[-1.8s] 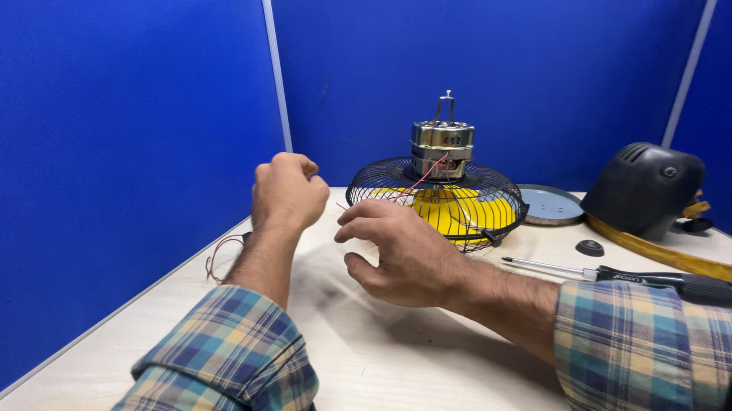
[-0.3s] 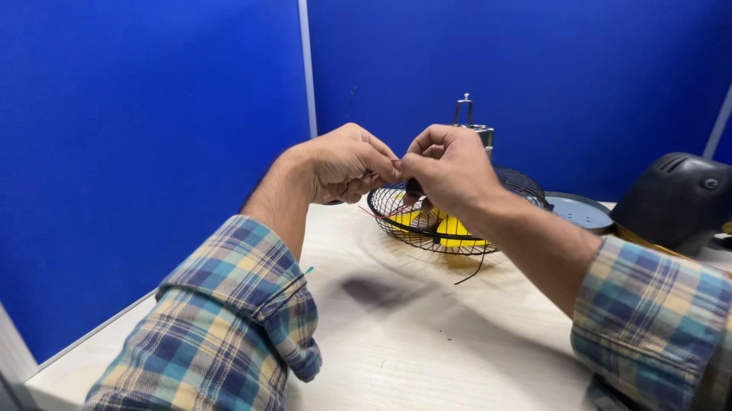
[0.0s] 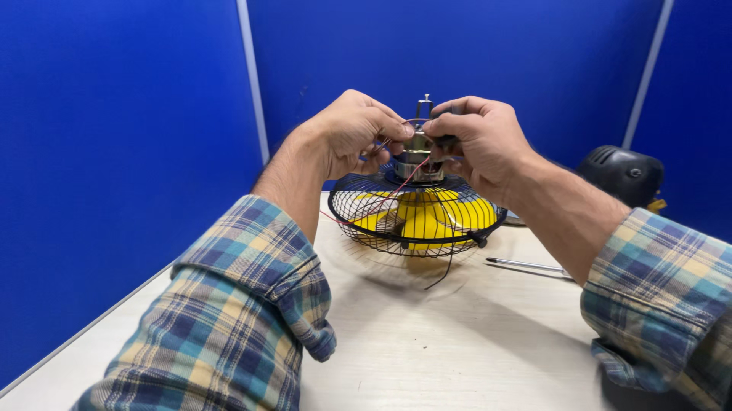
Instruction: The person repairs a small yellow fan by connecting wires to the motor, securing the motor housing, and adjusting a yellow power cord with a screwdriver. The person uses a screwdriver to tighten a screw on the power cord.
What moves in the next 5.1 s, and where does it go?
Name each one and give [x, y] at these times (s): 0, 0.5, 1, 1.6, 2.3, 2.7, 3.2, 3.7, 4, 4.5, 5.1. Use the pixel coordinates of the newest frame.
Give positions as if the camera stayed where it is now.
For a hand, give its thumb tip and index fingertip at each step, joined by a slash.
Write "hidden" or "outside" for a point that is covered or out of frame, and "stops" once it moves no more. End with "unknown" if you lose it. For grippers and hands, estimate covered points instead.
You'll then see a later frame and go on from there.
small black capacitor with brown leads: [447, 135] [501, 112] [487, 117] [497, 117] [486, 112] [482, 111] [478, 107] [476, 112] [473, 114] [481, 117] [483, 108]
yellow fan with black cage and metal motor: [419, 200] [451, 191] [463, 202] [474, 203] [471, 203] [471, 204] [467, 204] [464, 202] [464, 204] [475, 198] [475, 198]
left hand: [412, 129]/[411, 135] [442, 116]/[450, 98] [470, 123]/[467, 107] [526, 139]/[502, 114] [508, 122]/[489, 120] [493, 121]/[481, 90] [474, 116]/[467, 76] [416, 81]/[426, 74] [458, 127]/[468, 108] [458, 132]/[494, 106] [451, 153]/[475, 141]
right hand: [432, 126]/[435, 116] [501, 115]/[507, 103] [496, 109]/[499, 97] [506, 97]/[510, 104] [507, 110]/[504, 106] [489, 115]/[486, 71] [493, 113]/[493, 107] [494, 139]/[489, 133] [498, 134]/[496, 119] [444, 276]/[418, 250] [488, 185]/[464, 180]

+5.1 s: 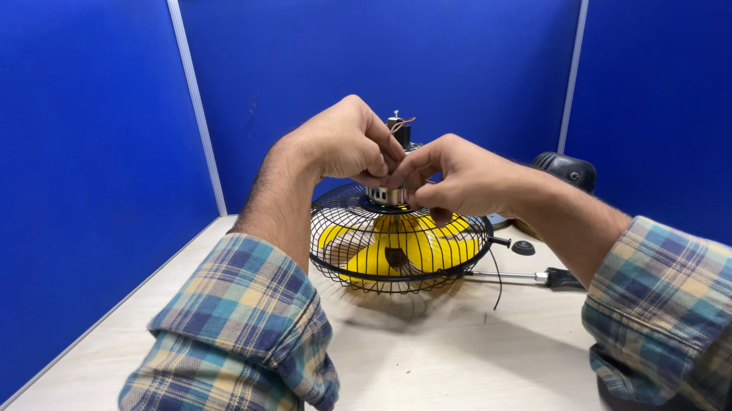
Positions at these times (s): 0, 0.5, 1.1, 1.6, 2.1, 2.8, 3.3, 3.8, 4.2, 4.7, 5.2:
left hand: [381, 171]/[405, 156] [402, 155]/[407, 144] [408, 144]/[406, 135] [418, 140]/[410, 140] [405, 124]/[401, 122] [414, 116]/[411, 118] [423, 118]/[418, 135] [418, 88]/[412, 99] [416, 81]/[409, 100] [414, 100]/[424, 101] [421, 95]/[428, 93]
right hand: [420, 200]/[398, 196] [425, 155]/[415, 150] [423, 157]/[420, 155] [428, 147]/[420, 153] [426, 144]/[426, 143] [446, 113]/[440, 109] [427, 99]/[427, 97] [427, 101]/[430, 99] [428, 102]/[429, 98] [428, 103]/[427, 97] [430, 108]/[432, 100]

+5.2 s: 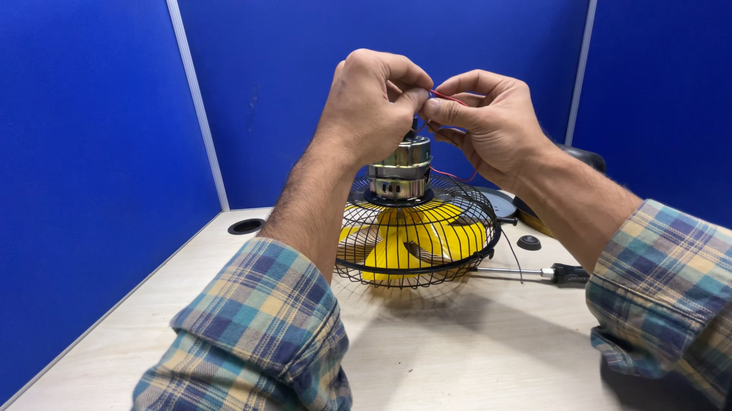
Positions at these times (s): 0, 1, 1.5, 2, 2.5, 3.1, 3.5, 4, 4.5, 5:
small black capacitor with brown leads: hidden [418, 130] [420, 134] [439, 159] [458, 184] [457, 185] [453, 185] [462, 186] [475, 186] [464, 184]
left hand: [423, 89]/[430, 87] [420, 102]/[426, 105] [424, 100]/[424, 112] [403, 109]/[413, 130] [414, 106]/[418, 108] [407, 118]/[407, 128] [422, 105]/[431, 106] [411, 115]/[416, 129] [403, 115]/[408, 129] [357, 135]/[367, 141]
right hand: [432, 102]/[434, 94] [431, 101]/[433, 99] [428, 110]/[430, 102] [419, 127]/[419, 122] [429, 115]/[432, 111] [421, 136]/[424, 132] [437, 115]/[436, 109] [427, 133]/[427, 128] [426, 137]/[424, 128] [471, 136]/[458, 123]

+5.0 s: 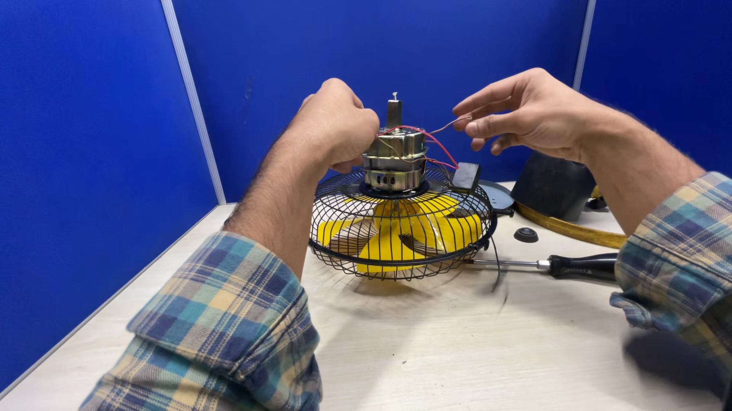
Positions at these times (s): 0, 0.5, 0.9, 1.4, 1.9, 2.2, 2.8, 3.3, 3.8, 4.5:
small black capacitor with brown leads: [465, 177] [471, 174] [504, 223] [460, 277] [485, 264] [504, 259] [499, 233] [464, 269] [465, 269] [471, 270]
left hand: [356, 127]/[367, 133] [448, 173]/[462, 165] [466, 178]/[482, 131] [477, 240]/[499, 213] [488, 210]/[487, 203] [477, 163]/[478, 157] [467, 129]/[467, 131] [464, 212]/[473, 178] [451, 205]/[458, 201] [466, 186]/[473, 172]
right hand: [473, 128]/[459, 115] [459, 137]/[455, 130] [472, 206]/[468, 201] [517, 269]/[509, 265] [514, 280]/[503, 272] [500, 205]/[500, 203] [491, 131]/[479, 135] [492, 140]/[483, 141] [496, 139]/[488, 141] [502, 125]/[498, 131]

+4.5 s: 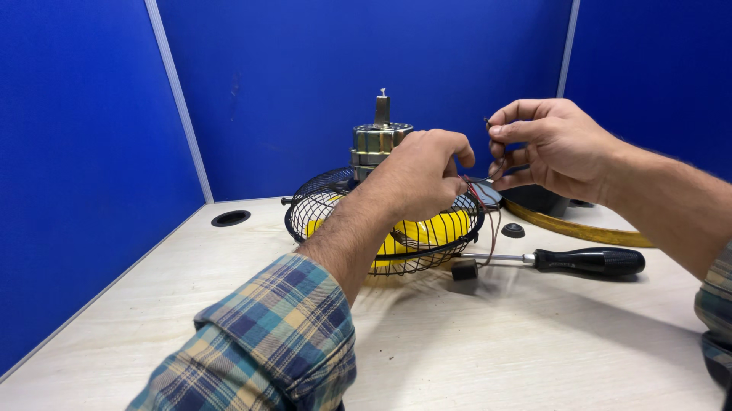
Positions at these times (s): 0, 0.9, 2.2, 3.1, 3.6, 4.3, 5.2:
small black capacitor with brown leads: [464, 269] [472, 282] [465, 280] [482, 277] [477, 257] [542, 221] [488, 231]
left hand: [460, 186]/[466, 172] [460, 158]/[467, 140] [497, 234]/[488, 232] [480, 138]/[471, 141] [476, 129]/[477, 124] [431, 70]/[443, 68] [457, 118]/[446, 127]
right hand: [495, 126]/[491, 131] [492, 135]/[488, 143] [490, 130]/[482, 138] [493, 145]/[480, 148] [495, 128]/[482, 129] [504, 77]/[497, 78] [472, 122]/[464, 121]

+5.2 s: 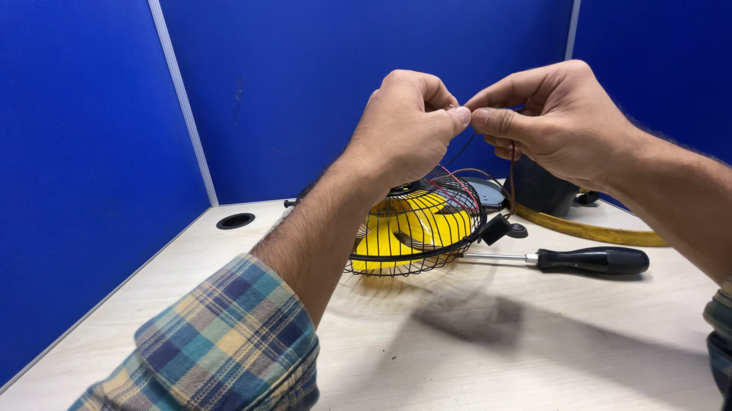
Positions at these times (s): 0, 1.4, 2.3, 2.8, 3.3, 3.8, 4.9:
small black capacitor with brown leads: [495, 229] [512, 211] [510, 217] [510, 233] [518, 202] [493, 223] [511, 120]
left hand: [462, 113]/[451, 123] [459, 113]/[450, 141] [457, 122]/[463, 144] [466, 122]/[453, 125] [460, 126]/[455, 134] [468, 110]/[456, 118] [378, 96]/[384, 107]
right hand: [478, 118]/[470, 117] [473, 133]/[475, 130] [475, 132]/[475, 131] [477, 125]/[472, 125] [476, 120]/[480, 119] [473, 119]/[471, 115] [493, 134]/[481, 114]

